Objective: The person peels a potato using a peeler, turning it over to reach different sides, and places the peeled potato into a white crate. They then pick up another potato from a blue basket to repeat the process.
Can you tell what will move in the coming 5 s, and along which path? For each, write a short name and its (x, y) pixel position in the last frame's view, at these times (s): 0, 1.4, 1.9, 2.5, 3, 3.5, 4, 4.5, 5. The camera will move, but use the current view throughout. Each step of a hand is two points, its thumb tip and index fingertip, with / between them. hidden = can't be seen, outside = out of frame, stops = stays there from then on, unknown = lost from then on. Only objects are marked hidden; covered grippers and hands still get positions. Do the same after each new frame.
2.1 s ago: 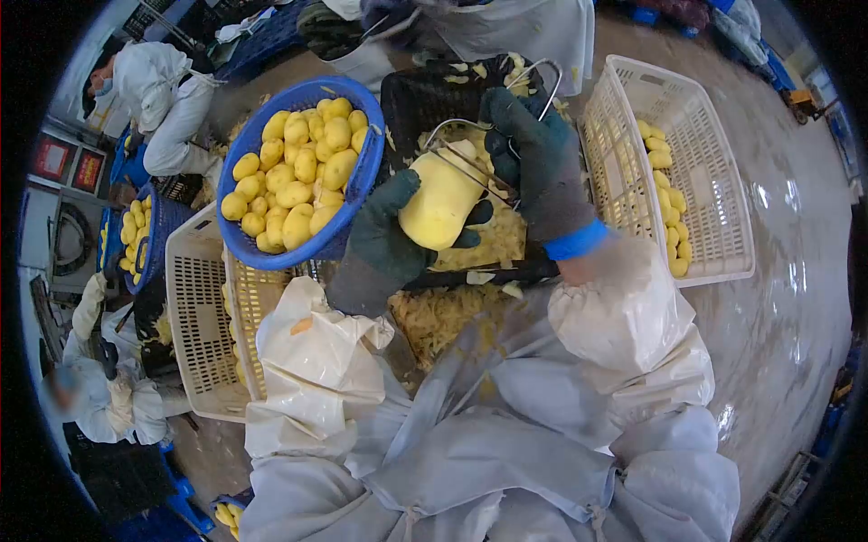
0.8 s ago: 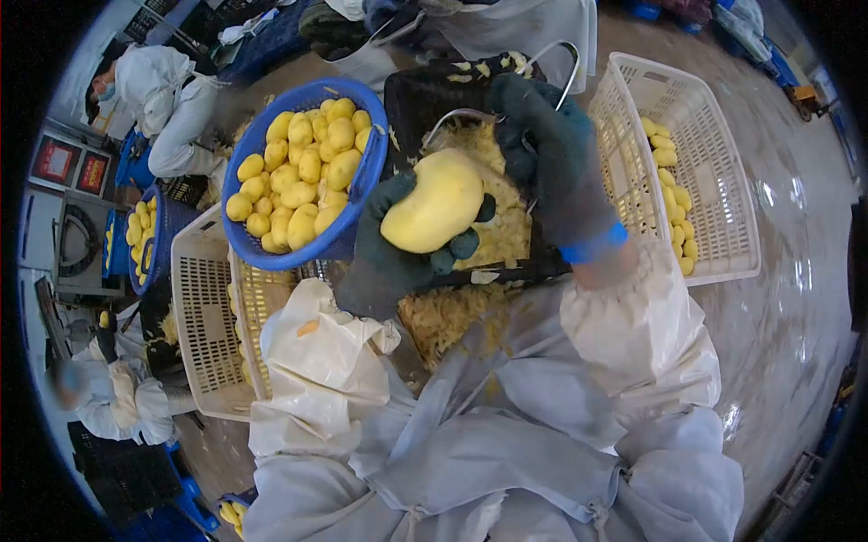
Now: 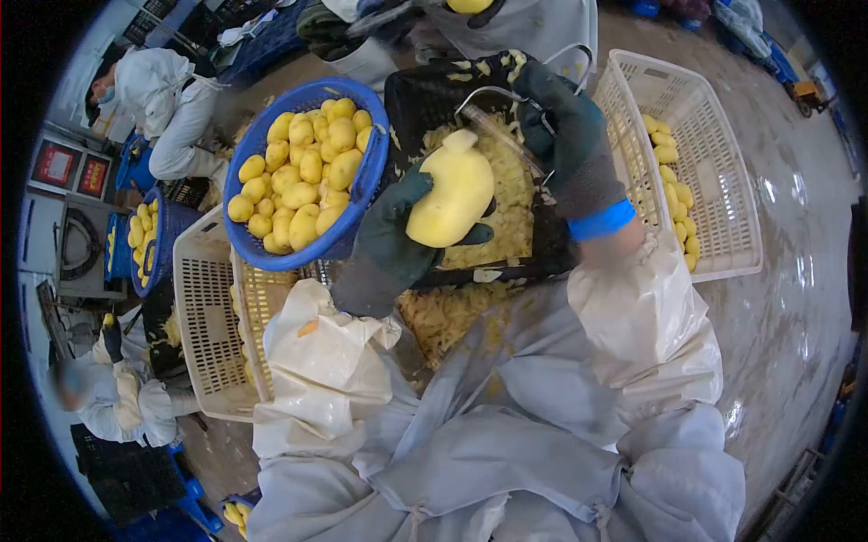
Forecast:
metal peeler: (529, 108) (513, 120) (512, 119) (519, 119) (533, 114) (522, 120) (562, 77) (537, 100) (499, 124)
plump yellow potato: (450, 195) (461, 212) (456, 204) (460, 203) (461, 200) (472, 246) (697, 179) hidden hidden
left hand: (420, 178)/(461, 171) (465, 218)/(475, 188) (431, 191)/(479, 187) (459, 220)/(476, 182) (489, 238)/(457, 164) (471, 224)/(480, 228) (647, 160)/(652, 167) (491, 221)/(495, 177) (232, 168)/(249, 160)
right hand: (534, 74)/(519, 82) (497, 120)/(494, 121) (520, 103)/(506, 106) (531, 87)/(518, 99) (536, 84)/(531, 99) (515, 103)/(514, 116) (569, 54)/(558, 67) (545, 68)/(540, 75) (501, 93)/(491, 95)

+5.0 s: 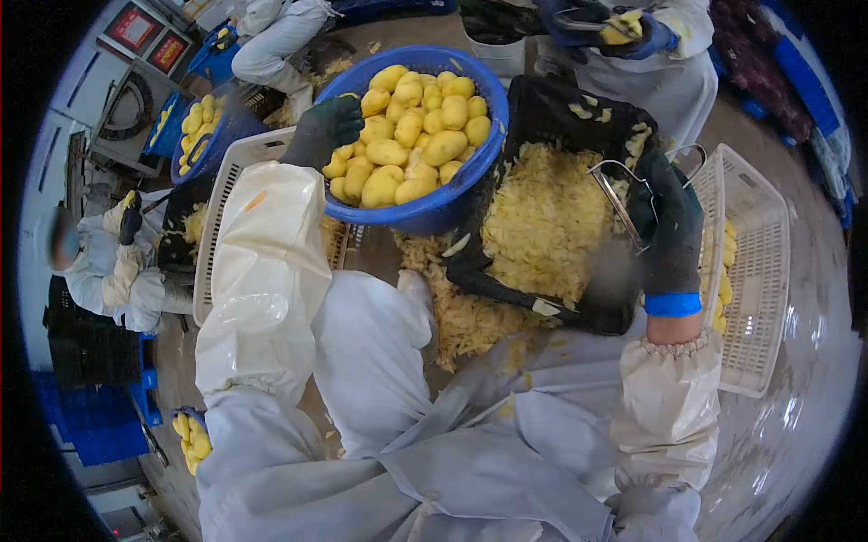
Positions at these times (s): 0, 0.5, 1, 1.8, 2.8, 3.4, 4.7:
metal peeler: (644, 192) (630, 193) (638, 192) (660, 206) (644, 198) (653, 193) (670, 187)
long yellow potato: hidden hidden (387, 134) (575, 202) (570, 219) (568, 227) (572, 236)
left hand: (339, 98)/(357, 98) (395, 148)/(388, 131) (398, 145)/(381, 133) (563, 164)/(596, 183) (554, 186)/(595, 197) (572, 233)/(580, 204) (559, 187)/(594, 211)
right hand: (659, 168)/(647, 162) (646, 167)/(636, 167) (647, 168)/(638, 168) (668, 189)/(658, 185) (637, 184)/(631, 186) (650, 175)/(641, 179) (685, 166)/(672, 179)

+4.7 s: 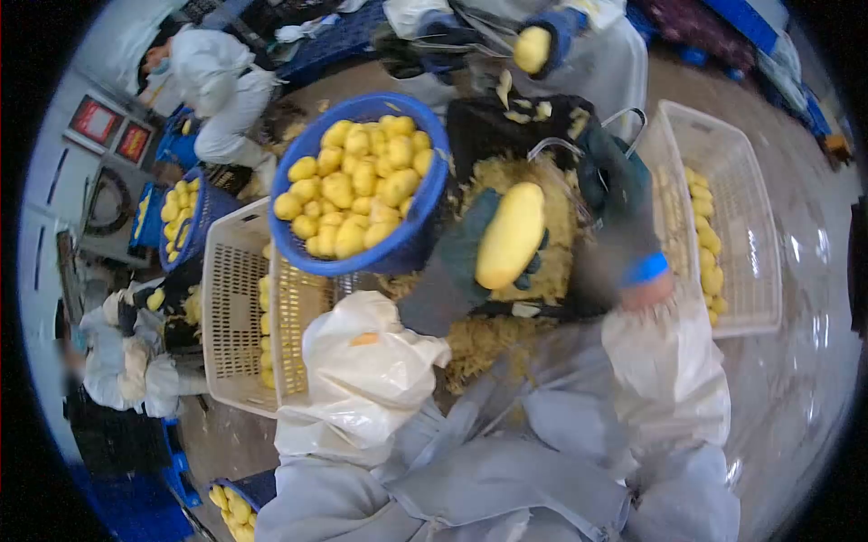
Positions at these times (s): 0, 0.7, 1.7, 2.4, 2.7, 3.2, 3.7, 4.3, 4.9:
metal peeler: (589, 160) (583, 165) (600, 166) (533, 204) (594, 160) (597, 170) (598, 162) (562, 178) (565, 175)
long yellow potato: (511, 236) (496, 223) (504, 234) (497, 235) (512, 232) (510, 241) (507, 235) stops
left hand: (484, 195)/(527, 206) (472, 193)/(515, 200) (493, 198)/(537, 214) (507, 251)/(505, 196) (491, 197)/(534, 204) (483, 190)/(548, 217) (491, 194)/(542, 210) (488, 196)/(521, 211) (485, 204)/(518, 205)
right hand: (597, 135)/(588, 152) (584, 152)/(576, 152) (601, 131)/(592, 138) (529, 183)/(529, 186) (591, 150)/(587, 143) (599, 132)/(592, 139) (609, 140)/(601, 147) (568, 161)/(563, 167) (571, 170)/(565, 166)

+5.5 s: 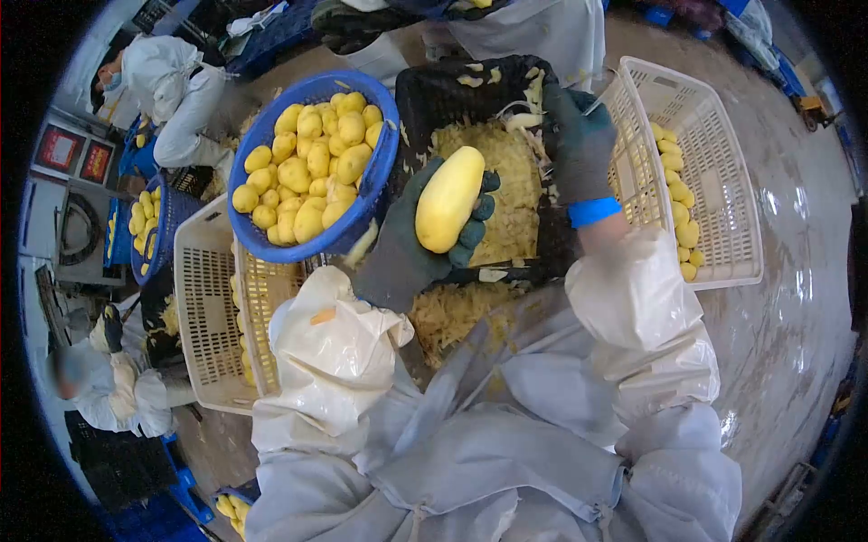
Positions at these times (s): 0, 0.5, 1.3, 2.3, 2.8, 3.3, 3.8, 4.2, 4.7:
metal peeler: (559, 119) (559, 119) (519, 124) (521, 149) (540, 131) (533, 114) (509, 131) (536, 119) (546, 117)
long yellow potato: (449, 199) (449, 195) (447, 187) (429, 177) (485, 188) (469, 189) (465, 184) (480, 188) (467, 190)
left hand: (436, 165)/(491, 180) (428, 145)/(490, 173) (410, 155)/(467, 155) (441, 186)/(417, 136) (491, 221)/(476, 166) (496, 219)/(484, 184) (487, 217)/(485, 190) (492, 211)/(495, 173) (449, 176)/(484, 209)
right hand: (553, 83)/(545, 90) (555, 91)/(547, 92) (521, 114)/(515, 114) (502, 134)/(504, 148) (516, 121)/(509, 131) (530, 93)/(526, 105) (511, 107)/(508, 116) (552, 78)/(542, 88) (565, 77)/(553, 86)

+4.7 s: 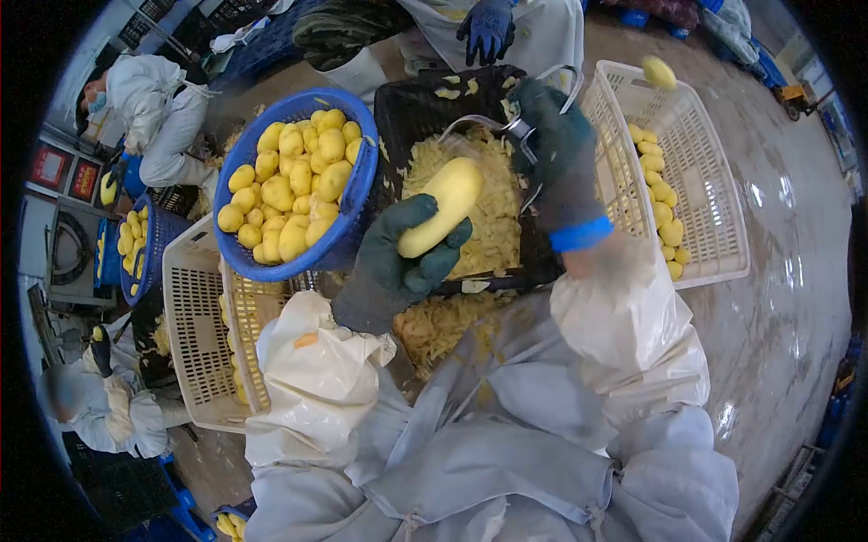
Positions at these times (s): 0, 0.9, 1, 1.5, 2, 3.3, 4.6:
metal peeler: (518, 129) (504, 140) (501, 141) (503, 138) (501, 138) (524, 133) (496, 147)
long yellow potato: (442, 206) (460, 216) (464, 214) (447, 212) stops
left hand: (423, 194)/(460, 224) (466, 218)/(467, 197) (481, 233)/(473, 205) (442, 231)/(472, 204) (446, 232)/(481, 221) (438, 202)/(470, 199) (419, 184)/(464, 198)
right hand: (536, 88)/(525, 98) (518, 103)/(510, 121) (517, 103)/(505, 119) (527, 99)/(512, 109) (520, 100)/(508, 110) (543, 95)/(531, 99) (518, 103)/(498, 115)

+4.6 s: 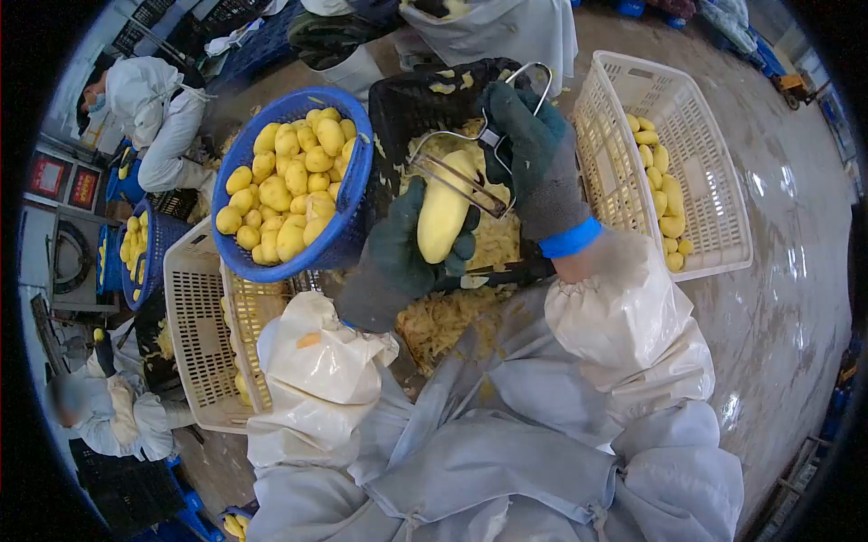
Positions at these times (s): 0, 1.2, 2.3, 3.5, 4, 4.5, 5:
metal peeler: (486, 138) (527, 121) (497, 143) (533, 107) (546, 102) (496, 131) (521, 117)
long yellow potato: (445, 206) (444, 220) (444, 214) hidden hidden hidden (737, 186)
left hand: (409, 179)/(456, 192) (439, 226)/(484, 222) (459, 250)/(465, 214) (546, 199)/(553, 210) (347, 143)/(354, 152) (292, 204)/(283, 191) (286, 176)/(282, 167)
right hand: (506, 93)/(487, 106) (541, 75)/(526, 88) (530, 81)/(512, 99) (554, 83)/(541, 84) (569, 73)/(554, 73) (510, 90)/(501, 107) (543, 75)/(527, 96)

